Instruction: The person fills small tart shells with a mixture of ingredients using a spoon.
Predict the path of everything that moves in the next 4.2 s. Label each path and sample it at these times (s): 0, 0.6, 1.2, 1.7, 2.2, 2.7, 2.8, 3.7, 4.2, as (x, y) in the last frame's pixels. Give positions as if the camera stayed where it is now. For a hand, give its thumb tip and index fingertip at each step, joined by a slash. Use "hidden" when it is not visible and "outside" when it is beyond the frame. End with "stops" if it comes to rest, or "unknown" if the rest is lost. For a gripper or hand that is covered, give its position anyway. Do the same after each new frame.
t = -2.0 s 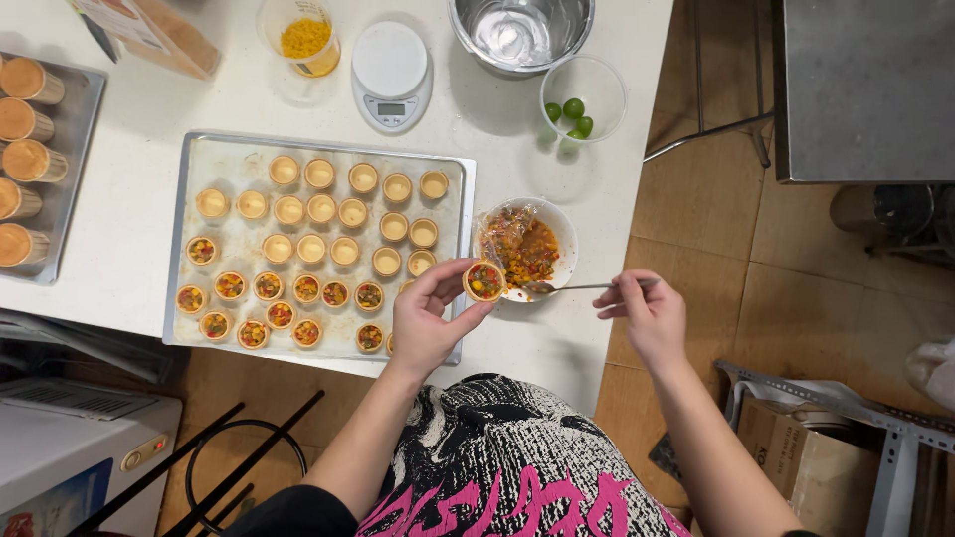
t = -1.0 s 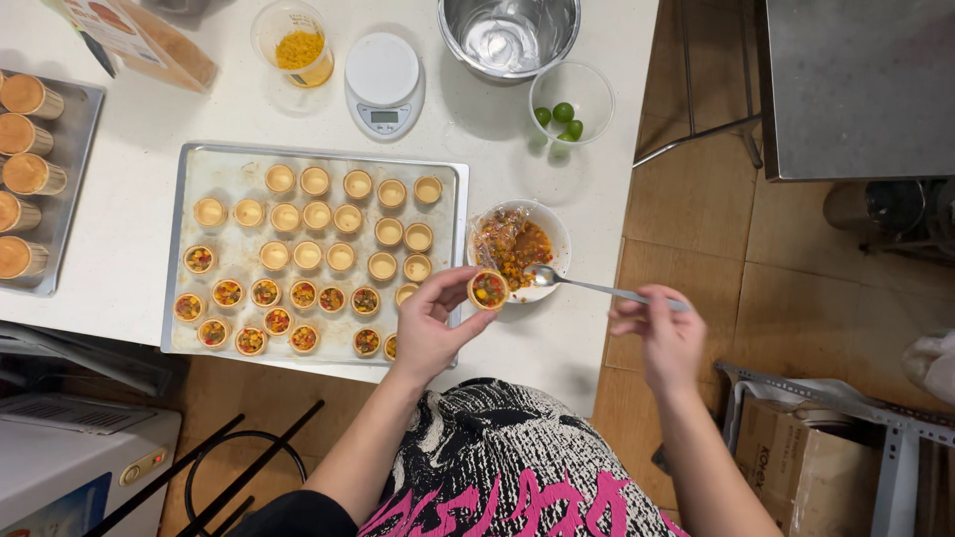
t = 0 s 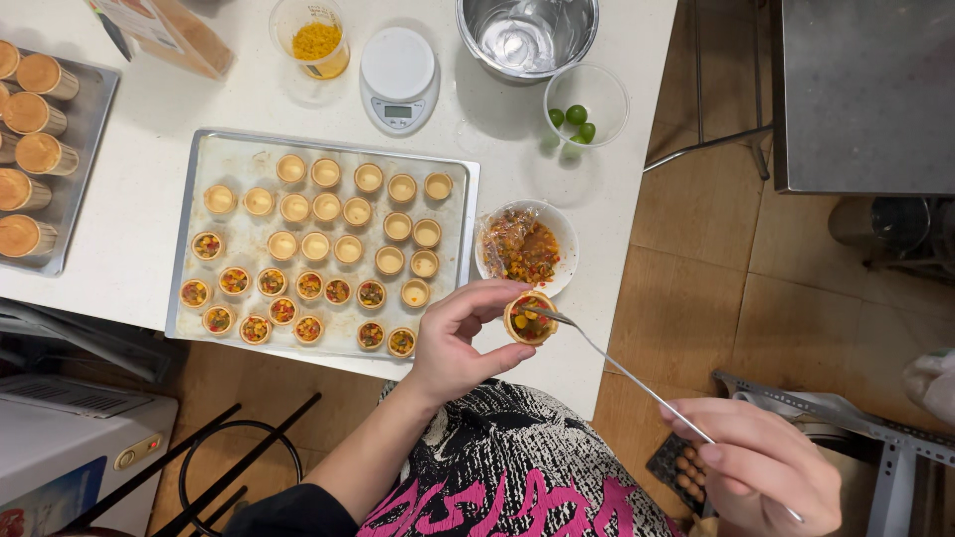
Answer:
long metal spoon: (649, 391) (648, 297) (577, 287) (590, 292) (658, 345) (610, 372) (611, 375) (664, 379) (677, 364)
small tart shell: (530, 318) (486, 292) (484, 292) (486, 292) (529, 295) (521, 289) (517, 288) (532, 311) (539, 311)
left hand: (528, 352)/(520, 293) (490, 321)/(476, 273) (487, 319)/(472, 270) (489, 321)/(475, 273) (527, 326)/(516, 274) (522, 322)/(512, 269) (514, 317)/(508, 267) (530, 344)/(517, 285) (538, 346)/(527, 287)
right hand: (727, 480)/(711, 436) (700, 318)/(685, 310) (597, 295)/(589, 294) (627, 292)/(612, 292) (746, 392)/(716, 377) (646, 445)/(652, 427) (647, 446)/(648, 429) (717, 441)/(727, 432) (740, 448)/(734, 426)

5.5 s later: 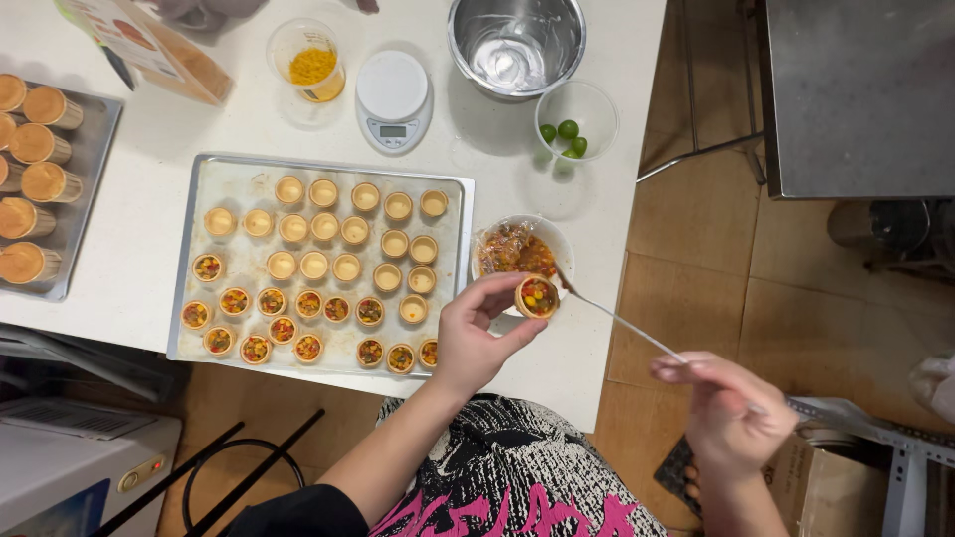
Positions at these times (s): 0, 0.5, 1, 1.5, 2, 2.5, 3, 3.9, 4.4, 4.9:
long metal spoon: (651, 340) (603, 353) (612, 301) (618, 302) (610, 330) (676, 368) (687, 368) (628, 295) stops
small tart shell: (537, 297) (528, 290) (549, 253) (559, 247) (544, 264) (539, 308) (553, 295) (581, 231) stops
left hand: (541, 326)/(526, 280) (540, 312)/(522, 274) (568, 267)/(548, 242) (574, 262)/(552, 238) (551, 287)/(546, 245) (535, 339)/(537, 278) (554, 323)/(554, 273) (595, 251)/(582, 223) (594, 251)/(576, 229) (591, 252)/(573, 230)
right hand: (737, 400)/(697, 367) (636, 425)/(629, 384) (682, 336)/(647, 325) (684, 335)/(648, 322) (648, 373)/(637, 355) (739, 434)/(716, 408) (755, 422)/(731, 408) (688, 351)/(662, 332) stops

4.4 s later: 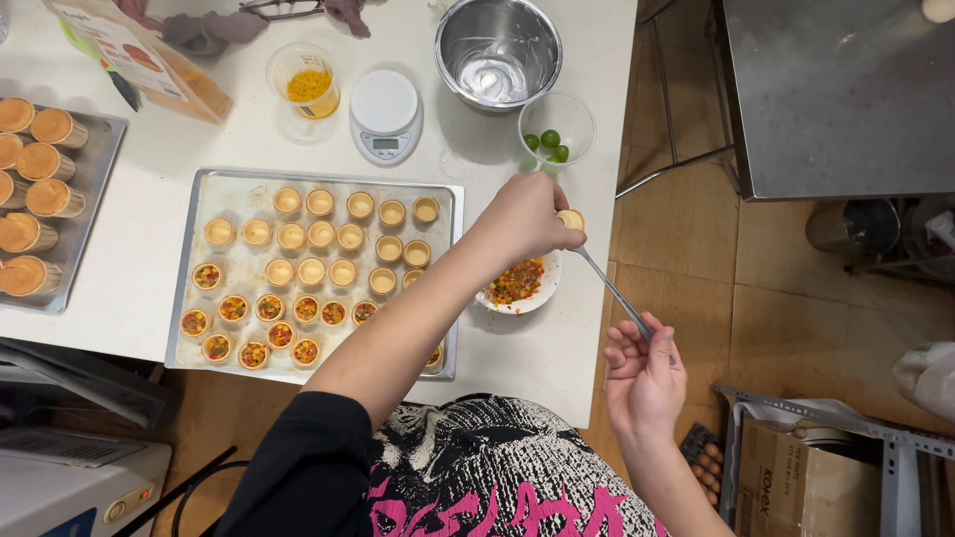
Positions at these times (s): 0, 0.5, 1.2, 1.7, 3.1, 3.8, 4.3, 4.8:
long metal spoon: (613, 289) (611, 288) (611, 288) (605, 332) (604, 344) (574, 331) (569, 318) (607, 304)
small tart shell: (570, 222) (568, 222) (562, 220) (524, 261) (335, 320) (235, 267) (240, 270) (246, 273)
left hand: (575, 242)/(557, 223) (572, 243)/(555, 225) (567, 245)/(551, 224) (531, 289)/(531, 246) (371, 328)/(341, 303) (266, 274)/(233, 256) (293, 282)/(272, 253) (310, 282)/(281, 262)
right hand: (672, 333)/(644, 318) (671, 332)/(643, 318) (670, 334)/(644, 320) (643, 373)/(633, 361) (660, 367)/(645, 360) (620, 355)/(608, 346) (607, 334)/(597, 335) (635, 322)/(629, 310)

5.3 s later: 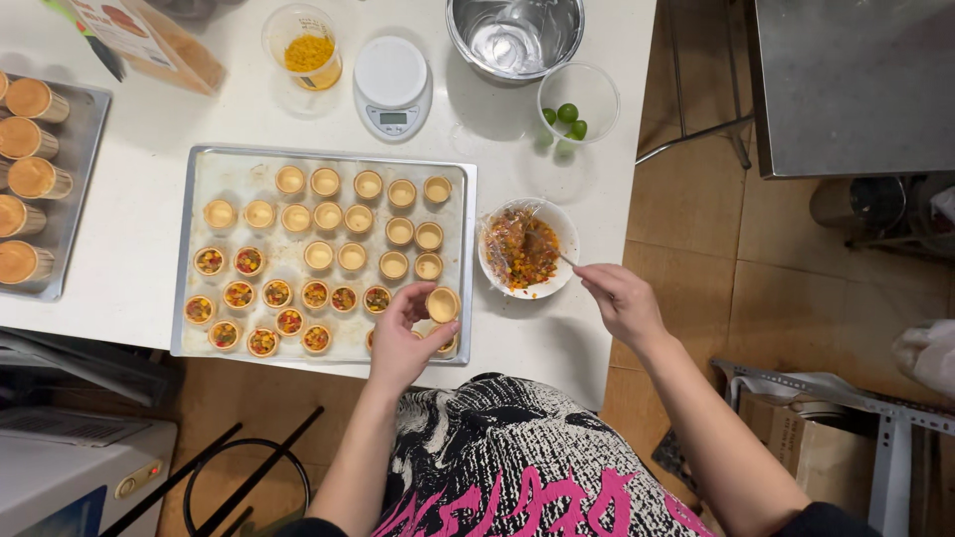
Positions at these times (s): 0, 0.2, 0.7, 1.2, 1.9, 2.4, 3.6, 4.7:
long metal spoon: (575, 265) (582, 276) (589, 291) (586, 299) (585, 283) (583, 292) (601, 277) (586, 267)
small tart shell: (442, 304) (437, 306) (444, 310) (450, 311) (456, 312) (459, 309) (469, 310) (478, 303)
left hand: (457, 326)/(437, 288) (452, 326)/(429, 289) (459, 328)/(435, 292) (463, 329)/(442, 292) (467, 332)/(446, 293) (471, 329)/(450, 291) (483, 328)/(462, 290) (484, 322)/(455, 285)
right hand: (588, 281)/(581, 270) (600, 298)/(591, 286) (606, 314)/(597, 302) (602, 318)/(592, 308) (604, 304)/(597, 295) (606, 308)/(597, 300) (628, 280)/(620, 274) (613, 256)/(600, 262)

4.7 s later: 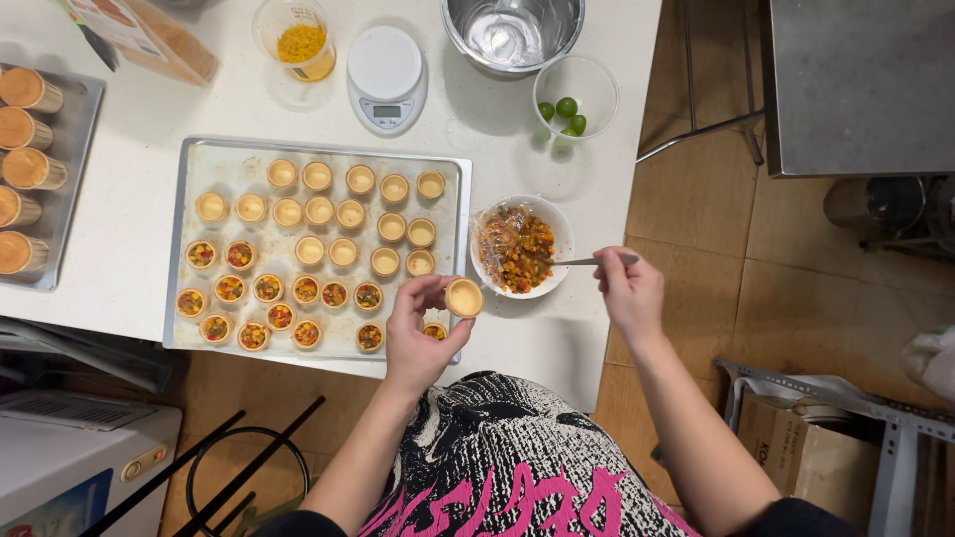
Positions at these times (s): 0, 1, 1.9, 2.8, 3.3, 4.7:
long metal spoon: (579, 263) (652, 277) (661, 350) (571, 285) (585, 279) (666, 312)
small tart shell: (463, 298) (531, 282) (536, 296) (470, 280) (470, 287) (544, 304)
left hand: (471, 317)/(441, 279) (530, 305)/(514, 273) (531, 325)/(518, 285) (472, 306)/(450, 274) (473, 312)/(453, 279) (536, 332)/(529, 289)
right hand: (606, 252)/(593, 258) (722, 268)/(699, 272) (703, 376)/(705, 365) (585, 290)/(579, 287) (622, 273)/(607, 276) (718, 316)/(701, 313)

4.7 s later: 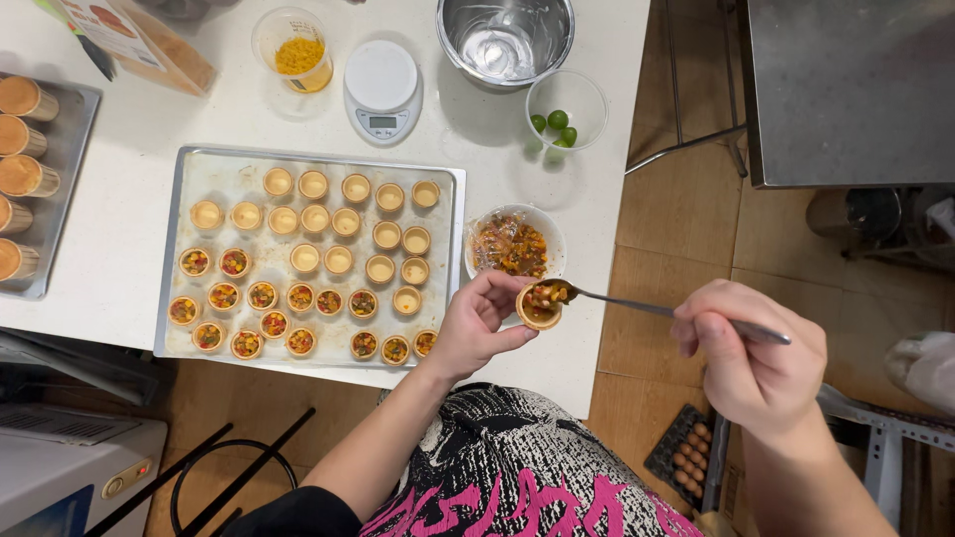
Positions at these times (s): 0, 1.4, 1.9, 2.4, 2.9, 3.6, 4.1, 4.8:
long metal spoon: (657, 309) (689, 338) (691, 386) (678, 389) (702, 387) (692, 376) (723, 322) (694, 321)
small tart shell: (539, 306) (540, 324) (539, 321) (542, 324) (540, 324) (542, 320) (546, 329) (550, 329)
left hand: (531, 333)/(524, 291) (529, 352)/(526, 306) (527, 348)/(527, 302) (527, 351)/(530, 303) (528, 352)/(525, 306) (532, 349)/(525, 305) (535, 355)/(529, 311) (538, 356)/(533, 314)
right hand: (707, 312)/(690, 310) (785, 353)/(750, 344) (727, 438)/(723, 395) (718, 444)/(714, 402) (748, 435)/(747, 398) (765, 403)/(747, 382) (822, 328)/(789, 327) (787, 308)/(754, 318)

